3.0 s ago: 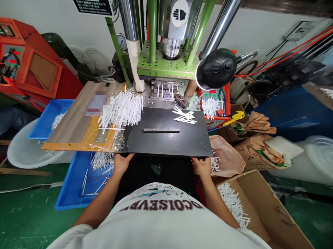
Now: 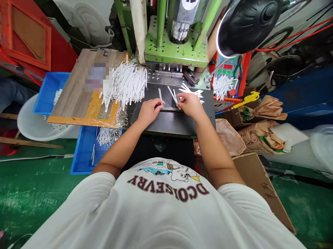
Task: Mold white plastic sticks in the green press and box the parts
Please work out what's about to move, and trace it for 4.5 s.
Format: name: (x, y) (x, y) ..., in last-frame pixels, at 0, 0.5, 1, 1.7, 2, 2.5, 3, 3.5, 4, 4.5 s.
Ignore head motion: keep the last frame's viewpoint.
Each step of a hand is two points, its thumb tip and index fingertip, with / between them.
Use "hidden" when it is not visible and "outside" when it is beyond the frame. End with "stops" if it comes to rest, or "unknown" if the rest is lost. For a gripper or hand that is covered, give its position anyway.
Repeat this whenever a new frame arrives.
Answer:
white plastic stick: (161, 97) (164, 103) (167, 105) (164, 103) (164, 103) (164, 103) hidden hidden hidden hidden
left hand: (162, 107)/(164, 107) (162, 110)/(165, 110) (165, 106)/(168, 106) (126, 98)/(130, 96) (138, 97)/(138, 92) (145, 101)/(145, 100) (156, 109)/(159, 110) (160, 110)/(159, 106) (160, 82)/(163, 81) (161, 89)/(164, 88)
right hand: (177, 105)/(175, 98) (174, 109)/(170, 105) (173, 110)/(170, 107) (187, 97)/(189, 95) (190, 98)/(190, 99) (177, 111)/(175, 112) (177, 112)/(174, 112) (187, 98)/(187, 92) (189, 95)/(189, 94) (194, 92)/(193, 93)

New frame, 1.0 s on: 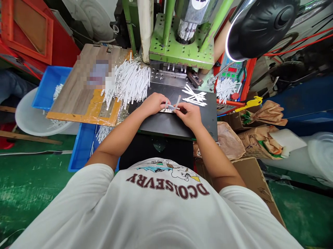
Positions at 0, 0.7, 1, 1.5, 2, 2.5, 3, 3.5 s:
left hand: (167, 107)/(170, 106) (128, 96)/(132, 94) (140, 96)/(140, 91) (148, 101)/(147, 100) (158, 109)/(161, 111) (162, 111)/(162, 106) (163, 82)/(166, 81) (165, 88)/(167, 88)
right hand: (175, 111)/(172, 108) (190, 98)/(192, 96) (193, 100)/(193, 101) (179, 112)/(177, 113) (179, 113)/(176, 113) (190, 99)/(190, 93) (192, 96)/(192, 95) (198, 93)/(196, 94)

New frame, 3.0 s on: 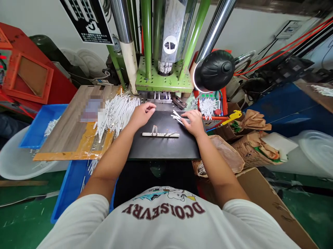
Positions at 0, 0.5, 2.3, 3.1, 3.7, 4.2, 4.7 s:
white molded sticks on runner: (162, 96) (162, 96) (161, 93) (158, 89) (158, 89) (148, 92) (228, 105)
right hand: (181, 118)/(181, 117) (185, 116)/(184, 117) (172, 85)/(171, 83) (174, 130)/(170, 128) (174, 111)/(175, 107) (155, 87)/(155, 89) (220, 104)/(218, 107)

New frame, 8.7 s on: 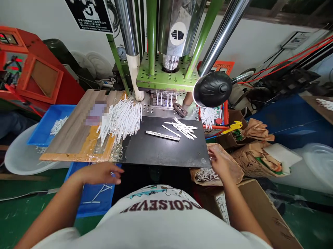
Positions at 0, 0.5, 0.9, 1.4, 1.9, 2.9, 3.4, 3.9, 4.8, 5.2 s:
slotted metal jig bar: (162, 136) (162, 136) (162, 136) (162, 136) (162, 136) (162, 136) (162, 136) (162, 136) (152, 147) (151, 146)
left hand: (122, 176)/(124, 170) (132, 161)/(130, 156) (132, 161)/(129, 157) (133, 161)/(131, 156) (128, 148)/(128, 145) (127, 136)/(129, 134) (143, 143)/(145, 141) (146, 144)/(147, 143) (145, 148)/(150, 147) (141, 148)/(149, 145)
right hand: (208, 156)/(206, 148) (192, 164)/(196, 159) (192, 164)/(196, 159) (191, 164)/(196, 160) (177, 133)/(178, 133) (137, 129)/(139, 128) (153, 137)/(157, 132) (159, 135)/(162, 132) (159, 147)/(153, 148) (161, 147)/(153, 146)

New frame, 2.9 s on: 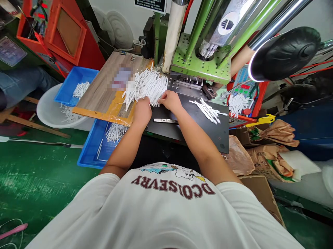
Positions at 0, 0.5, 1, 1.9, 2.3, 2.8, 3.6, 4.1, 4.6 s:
slotted metal jig bar: (170, 121) (170, 121) (170, 121) (171, 122) (171, 121) (172, 121) (174, 121) (179, 118) (178, 117)
left hand: (149, 106)/(151, 104) (166, 115)/(167, 114) (169, 116)/(170, 115) (166, 121)/(171, 121) (162, 119)/(171, 118) (154, 114)/(159, 113) (163, 120)/(166, 121) (166, 117)/(171, 112) (178, 100)/(184, 95)
right hand: (160, 102)/(162, 100) (176, 111)/(181, 107) (184, 110)/(188, 107) (180, 122)/(174, 122) (182, 123)/(173, 120) (167, 88)/(168, 88) (184, 123)/(178, 122) (201, 110)/(204, 104) (232, 119)/(232, 116)

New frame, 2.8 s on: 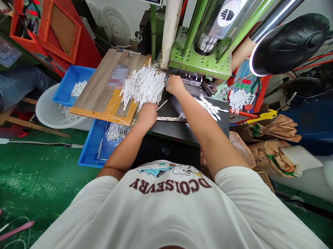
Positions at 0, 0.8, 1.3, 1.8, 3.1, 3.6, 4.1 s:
slotted metal jig bar: (171, 119) (172, 119) (178, 115) stops
bunch of white molded sticks: hidden hidden hidden (198, 70) hidden (194, 64) (190, 70)
left hand: (153, 112)/(157, 111) (161, 118)/(164, 119) (165, 115)/(169, 109) (176, 97)/(183, 92) unknown
right hand: (165, 84)/(166, 85) (183, 121)/(177, 120) (200, 107)/(204, 101) (232, 115)/(232, 111) unknown

